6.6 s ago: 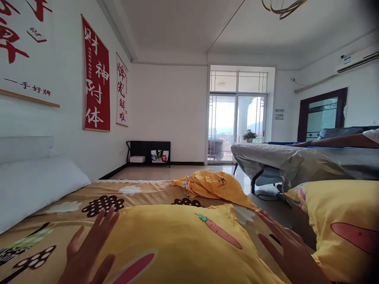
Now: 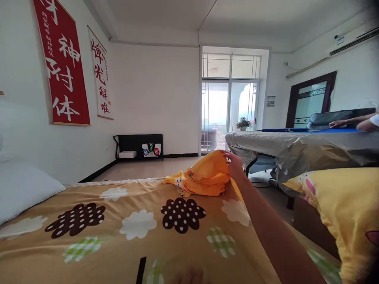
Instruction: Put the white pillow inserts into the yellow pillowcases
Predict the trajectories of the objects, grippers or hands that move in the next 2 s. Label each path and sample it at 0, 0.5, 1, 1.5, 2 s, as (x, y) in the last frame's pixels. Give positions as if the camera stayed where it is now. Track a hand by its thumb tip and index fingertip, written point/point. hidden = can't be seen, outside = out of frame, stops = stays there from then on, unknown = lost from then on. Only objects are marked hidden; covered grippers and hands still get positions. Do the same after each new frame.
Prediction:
yellow printed pillowcase: (210, 172) outside outside outside hidden
right hand: (227, 150)/(221, 151) outside outside (305, 221)/(291, 218) (316, 161)/(298, 149)

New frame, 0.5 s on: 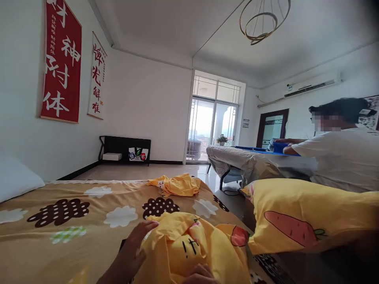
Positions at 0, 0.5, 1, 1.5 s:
yellow printed pillowcase: (188, 248) (198, 263) (170, 239) (165, 250)
left hand: (152, 246)/(160, 230) outside (129, 222)/(134, 219) (119, 173)/(100, 175)
right hand: outside outside/(182, 269) (217, 193)/(214, 194) (219, 165)/(217, 160)

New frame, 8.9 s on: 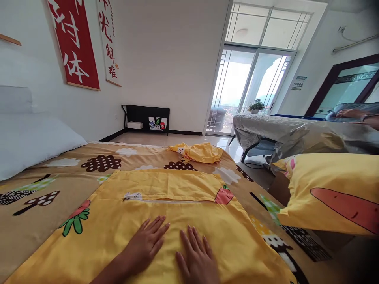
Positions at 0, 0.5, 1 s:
left hand: (161, 240)/(168, 225) (130, 246)/(137, 220) (94, 232)/(97, 215)
right hand: (180, 250)/(183, 231) (204, 224)/(204, 207) (237, 230)/(235, 227)

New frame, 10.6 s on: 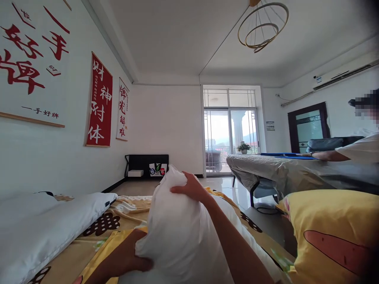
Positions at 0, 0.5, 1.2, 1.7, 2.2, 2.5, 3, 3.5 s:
white pillow insert: (187, 237) (192, 245) (227, 229) (225, 227) (218, 228) (213, 235) (214, 233) (216, 231)
left hand: (153, 267)/(153, 253) (154, 236)/(147, 211) (157, 250)/(154, 229) (161, 227)/(162, 228) (165, 239)/(164, 239) (171, 228)/(171, 236) (156, 240)/(155, 235) (154, 229)/(154, 227)
right hand: (171, 191)/(175, 182) (163, 185)/(172, 184) (199, 203)/(193, 206) (178, 236)/(178, 223) (188, 213)/(185, 209) (182, 233)/(181, 221) (149, 280)/(162, 237) (164, 241)/(161, 227)

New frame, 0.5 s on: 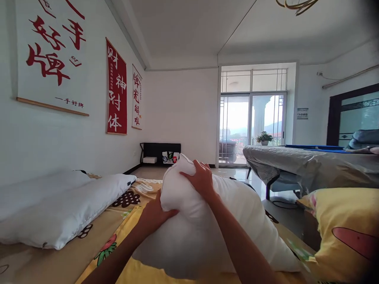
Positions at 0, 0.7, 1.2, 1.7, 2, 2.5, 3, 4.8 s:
yellow printed pillowcase: (127, 256) (127, 256) (127, 256) (127, 256) (127, 256) (127, 256) (127, 256) (132, 233)
white pillow insert: (210, 225) (247, 215) (244, 214) (237, 214) (232, 220) (232, 218) (233, 217) (188, 229)
left hand: (175, 213)/(167, 192) (176, 225)/(173, 208) (180, 207)/(180, 208) (185, 217)/(183, 217) (190, 209)/(190, 215) (175, 217)/(174, 213) (173, 208)/(173, 206) (157, 245)/(162, 246)
right hand: (182, 171)/(191, 171) (219, 189)/(213, 191) (198, 215)/(197, 204) (206, 197)/(203, 194) (200, 214)/(199, 204) (170, 246)/(181, 215) (182, 219)/(179, 207) (174, 212)/(170, 207)

